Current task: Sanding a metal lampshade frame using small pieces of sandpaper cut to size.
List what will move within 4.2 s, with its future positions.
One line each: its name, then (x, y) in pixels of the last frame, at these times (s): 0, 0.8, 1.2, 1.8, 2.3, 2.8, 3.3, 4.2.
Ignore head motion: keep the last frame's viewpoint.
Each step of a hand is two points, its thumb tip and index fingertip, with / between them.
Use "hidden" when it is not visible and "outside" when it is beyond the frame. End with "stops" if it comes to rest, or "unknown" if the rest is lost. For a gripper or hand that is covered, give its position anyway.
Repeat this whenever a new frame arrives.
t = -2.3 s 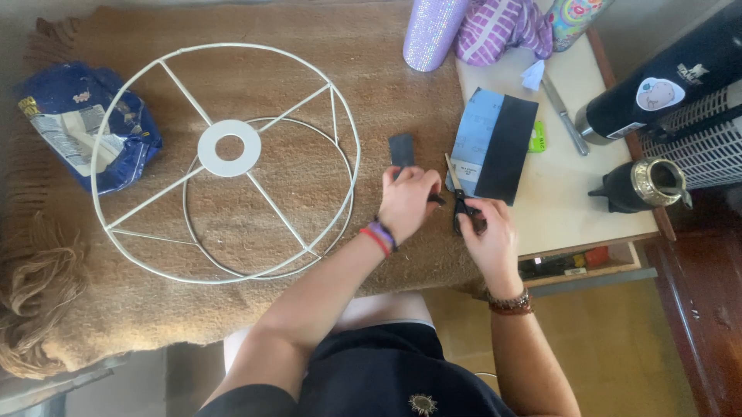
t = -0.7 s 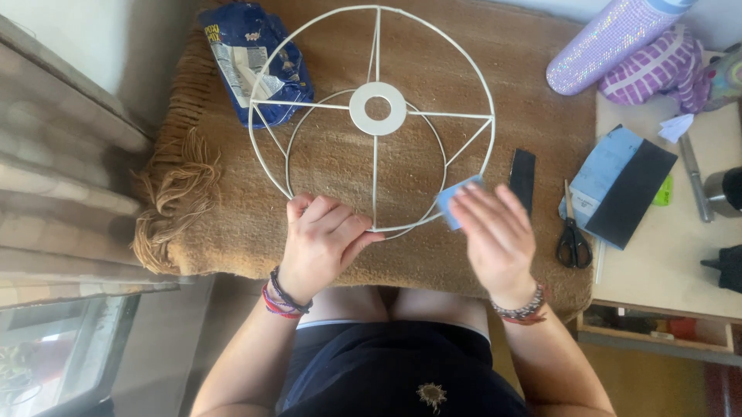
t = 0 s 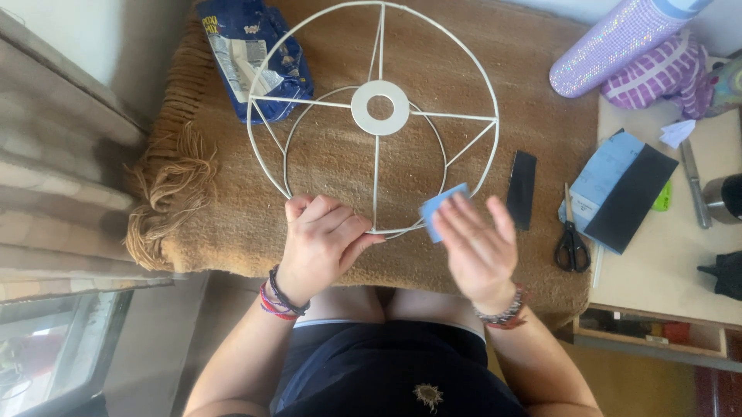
small blue-backed sandpaper piece: (445, 212) (411, 241) (403, 233) (395, 232) (407, 230) (448, 217) (525, 192) (440, 226)
right hand: (442, 225)/(432, 217) (409, 302)/(399, 234) (397, 249)/(393, 216) (395, 235)/(390, 223) (409, 231)/(405, 225) (446, 215)/(440, 208) (536, 196)/(523, 179) (417, 243)/(423, 231)

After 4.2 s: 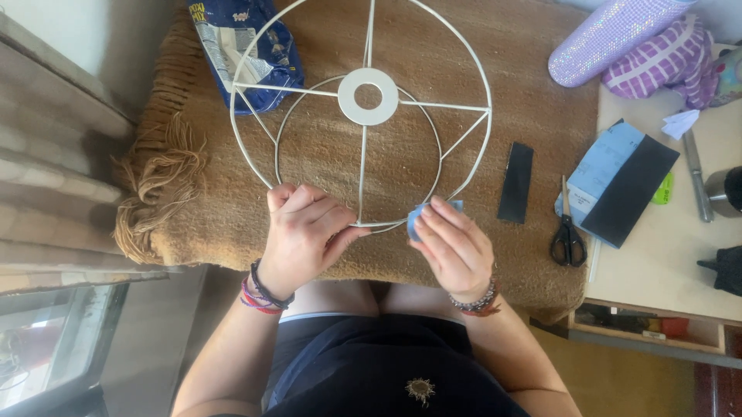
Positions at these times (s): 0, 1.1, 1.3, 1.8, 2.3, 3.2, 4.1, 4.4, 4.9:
white wire lampshade frame: (368, 96) (368, 95) (369, 96) (369, 96) (367, 96) (383, 79) (378, 71) (372, 70) (350, 56)
small blue-backed sandpaper piece: (429, 219) (439, 193) (454, 187) (411, 217) (454, 190) (405, 202) (435, 179) (493, 155) (426, 147)
left hand: (371, 227)/(351, 224) (370, 225)/(350, 224) (370, 225)/(351, 224) (371, 227)/(354, 216) (370, 224)/(351, 222) (363, 216)/(342, 218) (352, 202)/(350, 154) (379, 198)/(368, 195) (370, 176)/(377, 169)
right hand: (406, 236)/(412, 224) (420, 214)/(422, 200) (456, 195)/(440, 188) (416, 226)/(398, 222) (464, 202)/(450, 192) (394, 213)/(377, 214) (414, 181)/(405, 193) (508, 170)/(493, 153) (429, 152)/(411, 149)

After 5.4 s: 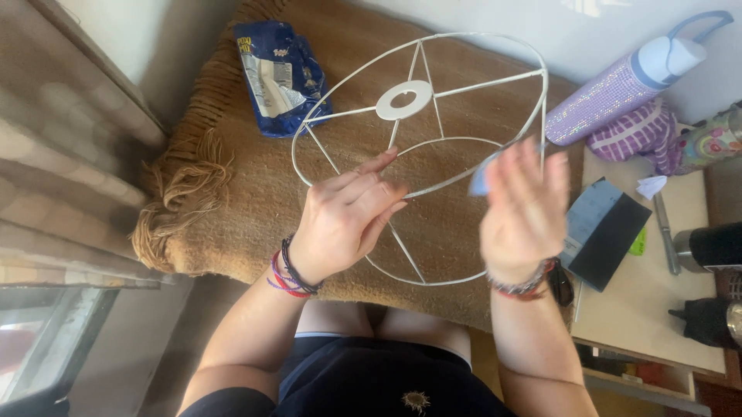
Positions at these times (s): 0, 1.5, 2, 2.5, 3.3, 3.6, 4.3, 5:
white wire lampshade frame: (405, 101) (414, 110) (419, 116) (415, 113) (413, 109) (418, 117) (398, 134) (368, 117)
small blue-backed sandpaper piece: (488, 175) (462, 198) (478, 200) (506, 171) (552, 189) (478, 199) (530, 228) (485, 193)
left hand: (405, 200)/(408, 199) (403, 218)/(404, 219) (409, 224)/(407, 224) (403, 220)/(402, 220) (389, 213)/(391, 210) (392, 224)/(398, 225) (359, 254)/(367, 253) (415, 226)/(382, 200)
right hand: (496, 170)/(486, 163) (457, 202)/(440, 202) (480, 205)/(466, 200) (513, 180)/(501, 163) (570, 199)/(558, 183) (496, 220)/(506, 196) (542, 223)/(534, 221) (494, 182)/(483, 181)

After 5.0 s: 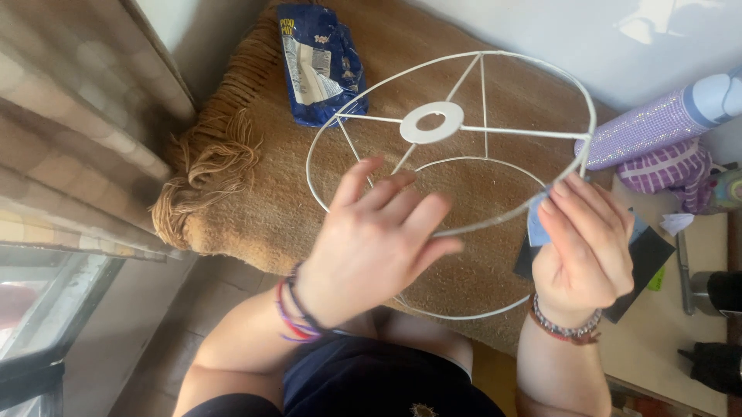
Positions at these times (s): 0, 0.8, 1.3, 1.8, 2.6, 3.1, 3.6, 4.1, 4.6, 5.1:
white wire lampshade frame: (431, 123) (443, 130) (456, 126) (489, 148) (519, 170) (514, 170) (505, 151) (494, 124) (488, 121) (500, 137)
small blue-backed sandpaper piece: (541, 218) (553, 194) (530, 254) (564, 255) (581, 278) (530, 291) (641, 299) (579, 172) (590, 176) (537, 235)
left hand: (469, 243)/(435, 212) (433, 232)/(421, 233) (449, 228)/(433, 228) (499, 265)/(468, 261) (520, 281)/(488, 287) (492, 270)/(497, 271) (492, 255)/(480, 257) (481, 222)/(464, 218) (472, 222)/(456, 220) (484, 249)/(459, 248)
right hand: (553, 208)/(541, 205) (562, 179)/(546, 180) (542, 256)/(532, 241) (595, 262)/(561, 221) (599, 278)/(582, 249) (544, 306)/(528, 266) (648, 315)/(649, 284) (572, 198)/(565, 182) (588, 201)/(580, 178) (538, 240)/(528, 241)

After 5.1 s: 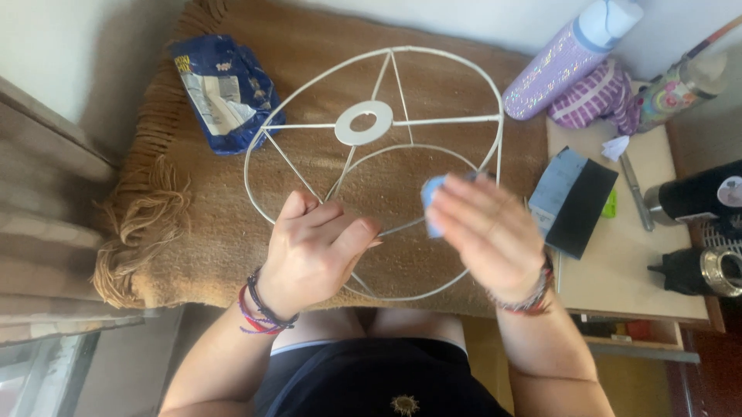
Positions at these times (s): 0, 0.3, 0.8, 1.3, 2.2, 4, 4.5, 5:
white wire lampshade frame: (364, 123) (380, 132) (405, 149) (369, 166) (369, 170) (374, 153) (372, 143) (362, 111)
small blue-backed sandpaper piece: (436, 205) (457, 218) (482, 245) (394, 276) (410, 277) (412, 271) (402, 267) (448, 182)
left hand: (377, 235)/(365, 238) (390, 244)/(382, 245) (408, 255)/(401, 258) (344, 271)/(332, 251) (351, 288)/(326, 282) (378, 273)/(361, 267) (381, 261)/(366, 256) (386, 228)/(372, 222)
right hand: (438, 209)/(428, 213) (463, 225)/(447, 223) (494, 255)/(465, 251) (402, 284)/(395, 274) (429, 279)/(411, 278) (474, 261)/(469, 255) (433, 261)/(423, 259) (448, 194)/(441, 189)

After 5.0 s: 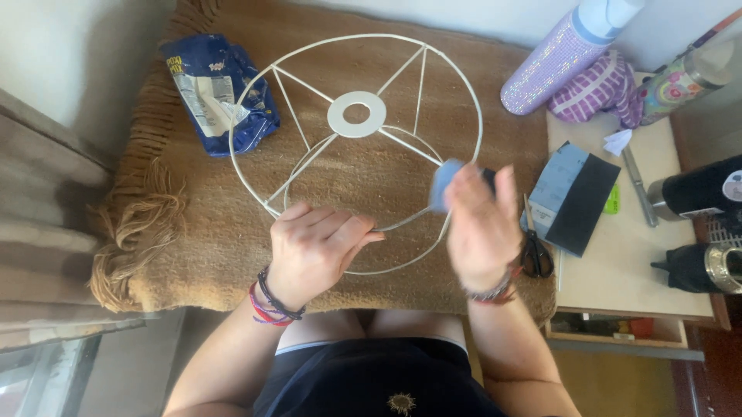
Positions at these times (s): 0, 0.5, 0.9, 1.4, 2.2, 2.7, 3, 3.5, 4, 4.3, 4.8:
white wire lampshade frame: (356, 115) (342, 101) (339, 99) (346, 103) (371, 132) (378, 149) (382, 152) (387, 161) stops
small blue-backed sandpaper piece: (446, 185) (448, 166) (416, 194) (424, 205) (410, 245) (406, 263) (408, 263) (408, 273) (428, 272) (463, 254) (465, 224)
left hand: (383, 233)/(368, 228) (369, 220)/(359, 215) (365, 222)/(356, 218) (368, 229)/(359, 222) (389, 248)/(374, 245) (399, 268)/(378, 267) (401, 270)/(378, 270) (391, 271)/(377, 269) (382, 273)/(365, 273) (384, 283)/(365, 269) (367, 287)/(378, 233)
right hand: (447, 197)/(439, 193) (443, 177)/(433, 176) (423, 192)/(415, 190) (437, 199)/(425, 199) (430, 239)/(411, 241) (431, 255)/(418, 260) (432, 263)/(413, 264) (426, 283)/(407, 276) (433, 289)/(415, 279) (468, 267)/(456, 262) (472, 222)/(464, 215)

